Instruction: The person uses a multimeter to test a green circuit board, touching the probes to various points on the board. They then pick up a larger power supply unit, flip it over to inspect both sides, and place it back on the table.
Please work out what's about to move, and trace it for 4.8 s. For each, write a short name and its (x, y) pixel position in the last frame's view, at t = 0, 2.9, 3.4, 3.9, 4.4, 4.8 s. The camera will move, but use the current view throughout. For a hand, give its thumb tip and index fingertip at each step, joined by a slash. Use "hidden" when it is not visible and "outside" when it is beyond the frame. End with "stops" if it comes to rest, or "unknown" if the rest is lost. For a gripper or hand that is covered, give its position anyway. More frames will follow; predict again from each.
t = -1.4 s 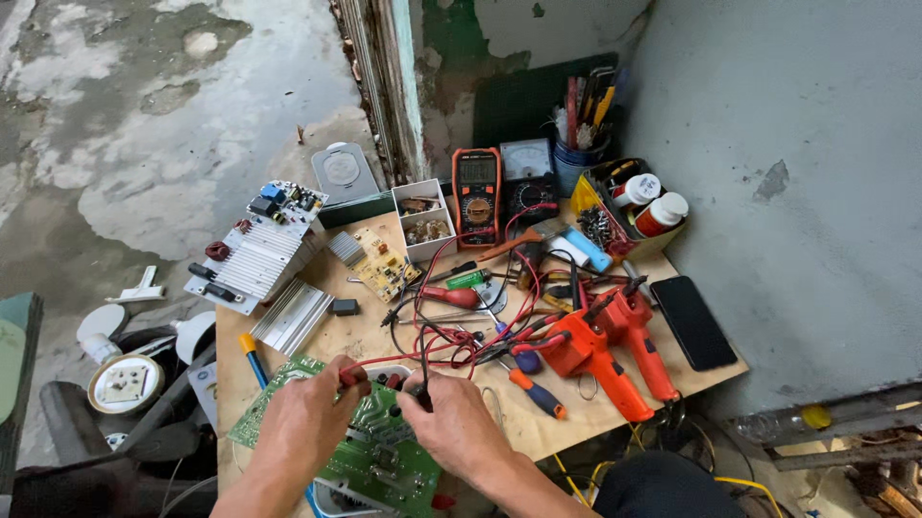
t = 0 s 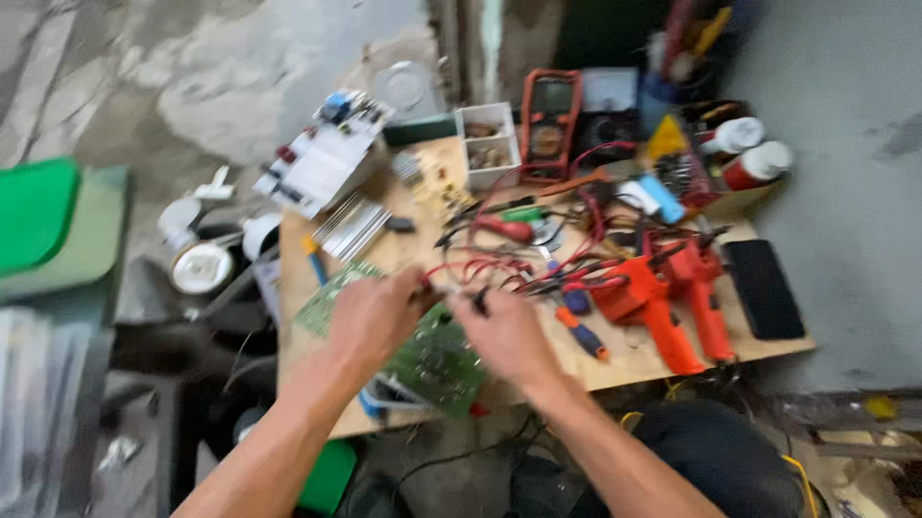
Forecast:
black multimeter probe: (478, 302) (451, 237) stops
right hand: (457, 311)/(462, 327) (656, 482)/(662, 483) (655, 480)/(660, 469) (657, 478)/(661, 478) (656, 514)/(654, 476) (701, 379)/(682, 411)

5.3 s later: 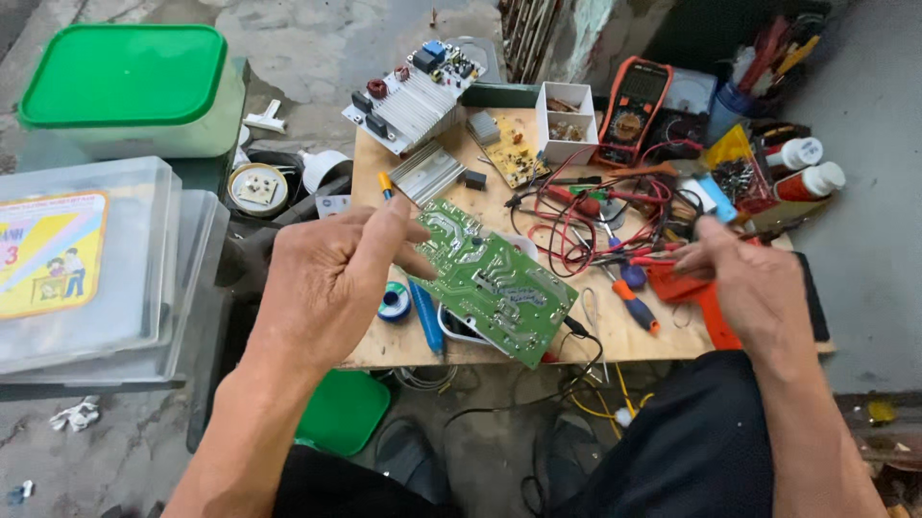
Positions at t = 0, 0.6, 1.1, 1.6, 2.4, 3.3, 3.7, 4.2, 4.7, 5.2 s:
green and white circuit board with heatsink: (490, 282) (490, 282) (481, 280) (490, 274) (508, 266) (497, 273) (491, 273) (489, 275) (491, 278) (486, 266)
black alligator clip lead: (576, 328) (576, 328) (576, 328) (576, 328) (576, 328) (576, 328) (569, 333) (562, 332) (588, 345) hidden
red alligator clip lead: (549, 357) (549, 357) (549, 357) (549, 357) (549, 357) (601, 291) hidden hidden hidden hidden
left hand: (401, 218)/(431, 289) (376, 219)/(363, 201) (382, 265)/(392, 251) (384, 234)/(399, 232) (471, 176)/(441, 188) (456, 208)/(432, 226) (430, 226)/(420, 234) (407, 254)/(400, 252) (409, 257)/(399, 252) (414, 267)/(399, 258)
right hand: (704, 232)/(675, 277) (535, 338)/(577, 253) (516, 376)/(560, 283) (525, 375)/(567, 288) (604, 283)/(538, 325) (593, 306)/(596, 306) (563, 347)/(569, 330) (563, 347)/(576, 357) (608, 370)/(603, 366) (500, 328)/(542, 250)

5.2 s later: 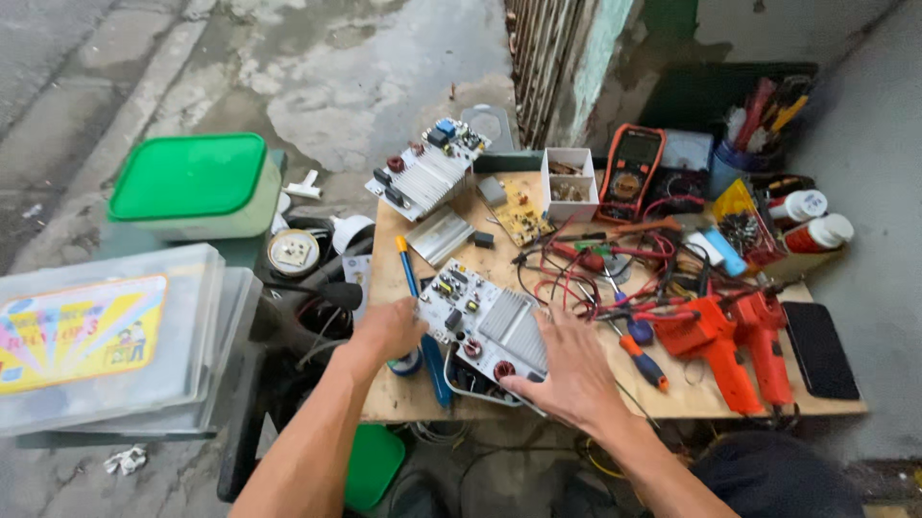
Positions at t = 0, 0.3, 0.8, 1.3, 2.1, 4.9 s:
green plastic bag: hidden hidden outside outside outside (280, 460)
left hand: (425, 328)/(413, 319) (416, 346)/(402, 340) (305, 515)/(299, 494) outside (215, 502)/(212, 503) unknown
right hand: (501, 387)/(539, 311) (496, 383)/(530, 316) (517, 362)/(542, 316) (525, 365)/(540, 315) (524, 367)/(539, 317) (547, 330)/(540, 306)

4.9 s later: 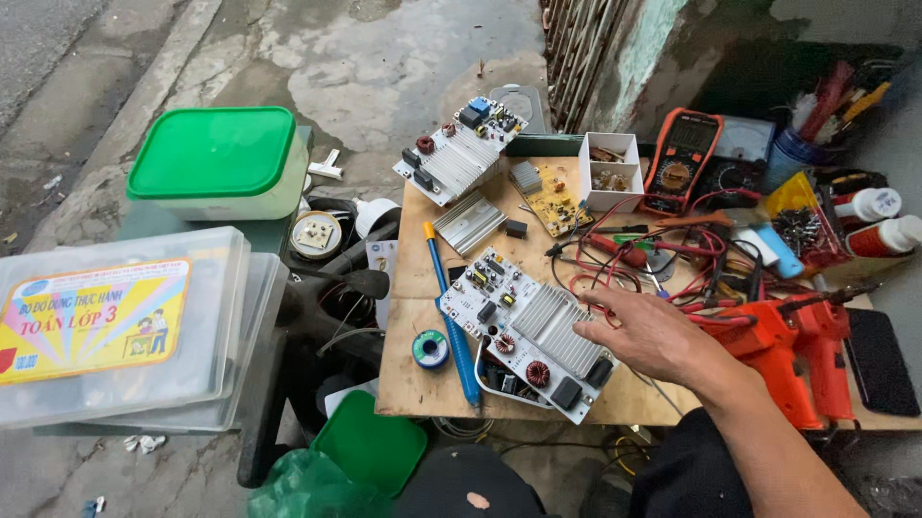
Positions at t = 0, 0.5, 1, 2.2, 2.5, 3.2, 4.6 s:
green and white circuit board with heatsink: (530, 331) (526, 331) (532, 328) (515, 285) (518, 279) (574, 298) (574, 298)
circuit board with heatsink and blue relay: (461, 151) (461, 151) (461, 151) (457, 154) (457, 151) (562, 190) (548, 305)
right hand: (587, 333)/(578, 305) (586, 343)/(576, 314) (553, 336)/(552, 296) (543, 290)/(556, 255) (544, 281)/(554, 252) (629, 202)/(578, 196) (574, 377)/(593, 326)

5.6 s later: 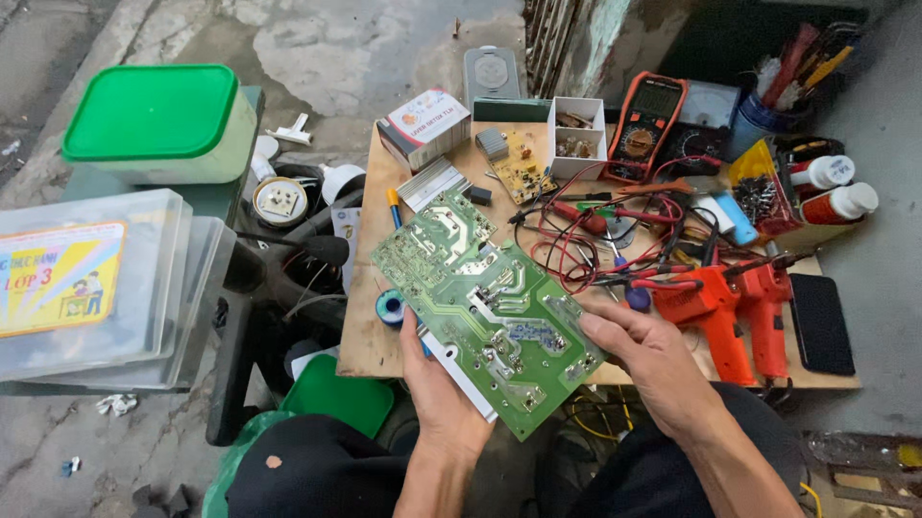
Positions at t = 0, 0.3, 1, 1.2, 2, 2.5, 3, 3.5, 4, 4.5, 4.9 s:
circuit board with heatsink and blue relay: (493, 309) (491, 313) (493, 317) (491, 318) (587, 312) (581, 344) (543, 343) (534, 342) (527, 339) stops
left hand: (411, 313)/(461, 285) (412, 315)/(466, 292) (416, 320)/(473, 303) (416, 321)/(472, 306) (549, 329)/(538, 296) (451, 247)/(480, 236) (437, 277)/(457, 265) (433, 300)/(442, 285) (450, 333)/(449, 357) (441, 334)/(455, 332) (458, 337)/(459, 325)
right hand: (586, 327)/(564, 310) (583, 332)/(563, 314) (583, 334)/(560, 320) (583, 336)/(560, 322) (585, 337)/(565, 323) (579, 320)/(513, 349) (691, 338)/(627, 329) (644, 345)/(624, 334) (638, 343)/(623, 332) (636, 348)/(614, 329) (634, 345)/(611, 328)

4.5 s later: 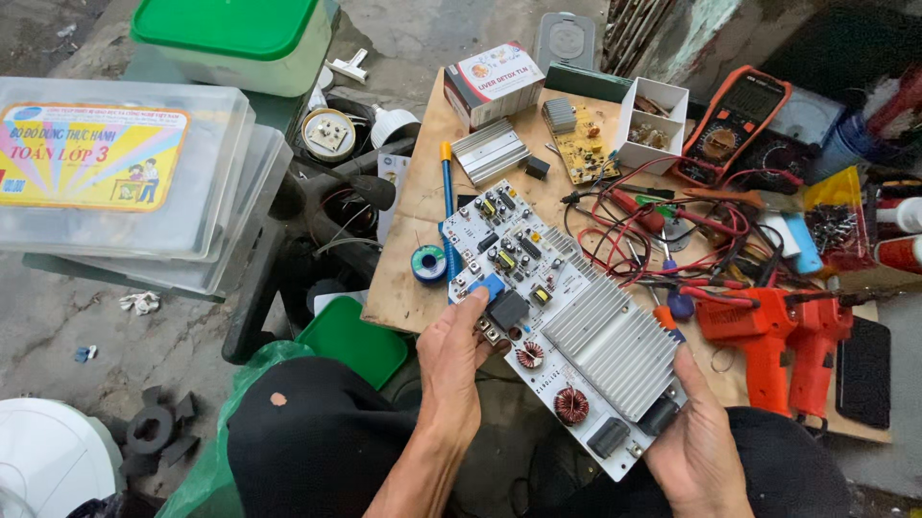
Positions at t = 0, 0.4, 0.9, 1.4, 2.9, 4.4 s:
circuit board with heatsink and blue relay: (563, 331) (564, 325) (562, 323) (563, 324) (564, 307) (564, 309)
left hand: (482, 301)/(494, 302) (501, 308)/(501, 296) (507, 313)/(503, 296) (503, 314)/(499, 308) (497, 309)/(491, 282) (462, 317)/(470, 308)
right hand: (680, 358)/(656, 333) (678, 354)/(654, 332) (676, 354)/(654, 333) (668, 357)/(648, 337) (647, 378)/(633, 331) (655, 372)/(643, 329)

